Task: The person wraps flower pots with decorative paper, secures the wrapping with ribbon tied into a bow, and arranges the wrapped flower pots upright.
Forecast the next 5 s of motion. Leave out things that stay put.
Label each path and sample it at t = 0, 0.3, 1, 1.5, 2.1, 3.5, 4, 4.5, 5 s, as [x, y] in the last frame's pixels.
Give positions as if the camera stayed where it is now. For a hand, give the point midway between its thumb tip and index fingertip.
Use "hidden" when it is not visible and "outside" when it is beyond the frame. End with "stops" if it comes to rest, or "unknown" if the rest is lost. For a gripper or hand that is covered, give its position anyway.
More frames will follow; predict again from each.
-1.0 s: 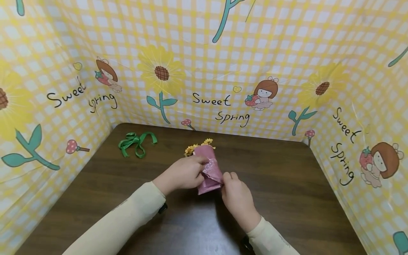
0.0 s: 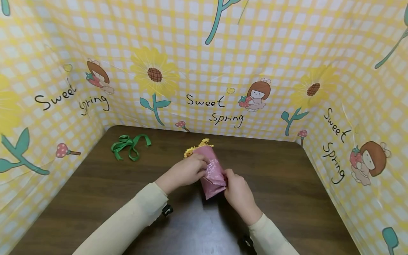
yellow flowers wrapped in pink paper: [210, 171] [206, 169] stops
right hand: [218, 178] [213, 178] [210, 184] [201, 184] [198, 186] [212, 186] [213, 187] [213, 186] [193, 189]

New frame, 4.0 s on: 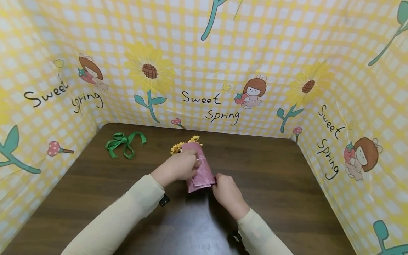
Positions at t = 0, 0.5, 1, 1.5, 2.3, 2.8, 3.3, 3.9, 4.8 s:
yellow flowers wrapped in pink paper: [199, 167] [199, 167] [199, 165] [200, 165] [196, 167] [196, 169] [194, 177] stops
right hand: [209, 185] [209, 183] [189, 186] [181, 194] [196, 167] [194, 171] [191, 179] [186, 180] [185, 179]

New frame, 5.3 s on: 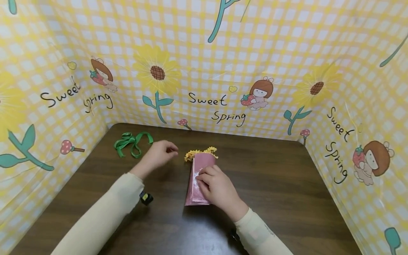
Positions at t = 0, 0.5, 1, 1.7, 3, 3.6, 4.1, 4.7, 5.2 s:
green ribbon: [133, 143] [129, 143] [129, 143] [143, 150] [164, 149] [167, 149] [180, 151] stops
left hand: [172, 152] [149, 143] [149, 143] [204, 120] [193, 180] stops
right hand: [191, 179] [191, 179] [191, 179] [191, 179] [199, 170] [220, 157] [246, 149] [259, 159] [208, 169]

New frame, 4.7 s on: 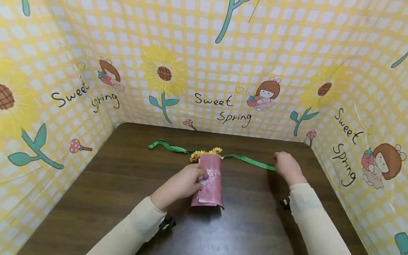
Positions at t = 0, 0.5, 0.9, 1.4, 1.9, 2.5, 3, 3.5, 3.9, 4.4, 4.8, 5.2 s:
yellow flowers wrapped in pink paper: [209, 178] [209, 179] [209, 179] [208, 178] [208, 179] [198, 143] [194, 144] [196, 145] [198, 146] [212, 162] [216, 170] [216, 170]
green ribbon: [189, 152] [188, 152] [188, 152] [188, 152] [188, 152] [188, 152] [188, 152] [188, 152] [188, 152] [188, 152] [188, 152] [196, 164]
left hand: [199, 182] [199, 181] [199, 180] [194, 180] [193, 185] [183, 148] [182, 150] [182, 150] [186, 152] [199, 169] [197, 168] [187, 158]
right hand: [265, 160] [214, 169] [205, 177] [206, 178] [205, 184] [195, 150] [190, 149] [191, 150] [196, 152] [209, 168] [214, 176] [214, 175]

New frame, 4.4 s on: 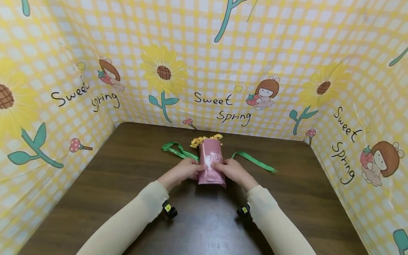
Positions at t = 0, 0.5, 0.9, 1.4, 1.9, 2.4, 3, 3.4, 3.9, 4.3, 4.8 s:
yellow flowers wrapped in pink paper: [211, 161] [215, 168] [215, 169] [215, 168] [215, 169] [214, 168] [193, 159] [195, 160] [214, 170] [220, 170] [223, 172]
green ribbon: [193, 157] [193, 157] [196, 163] [192, 163] [192, 167] [180, 167] stops
left hand: [198, 167] [197, 166] [187, 157] [138, 136] [137, 141] [203, 168] [181, 157] [183, 160] [202, 170] [208, 170] [211, 172]
right hand: [209, 166] [213, 174] [213, 174] [213, 174] [213, 173] [212, 172] [192, 163] [193, 164] [212, 173] [217, 173] [222, 172]

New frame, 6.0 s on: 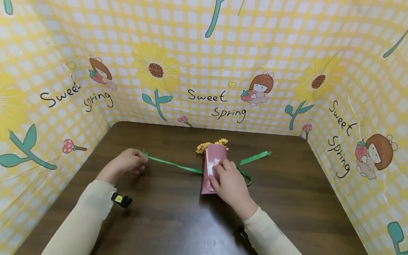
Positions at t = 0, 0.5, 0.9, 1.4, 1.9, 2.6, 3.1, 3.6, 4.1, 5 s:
green ribbon: [194, 171] [197, 160] [225, 162] [243, 173] [218, 163] [231, 171] [229, 168] [189, 160] [218, 163] [218, 162]
left hand: [142, 159] [179, 130] [236, 139] [209, 162] [211, 172] [212, 174] [211, 175] [209, 177] [210, 176] [208, 164]
right hand: [206, 174] [204, 175] [204, 174] [207, 172] [212, 169] [241, 156] [237, 126] [175, 142] [217, 152] [217, 164]

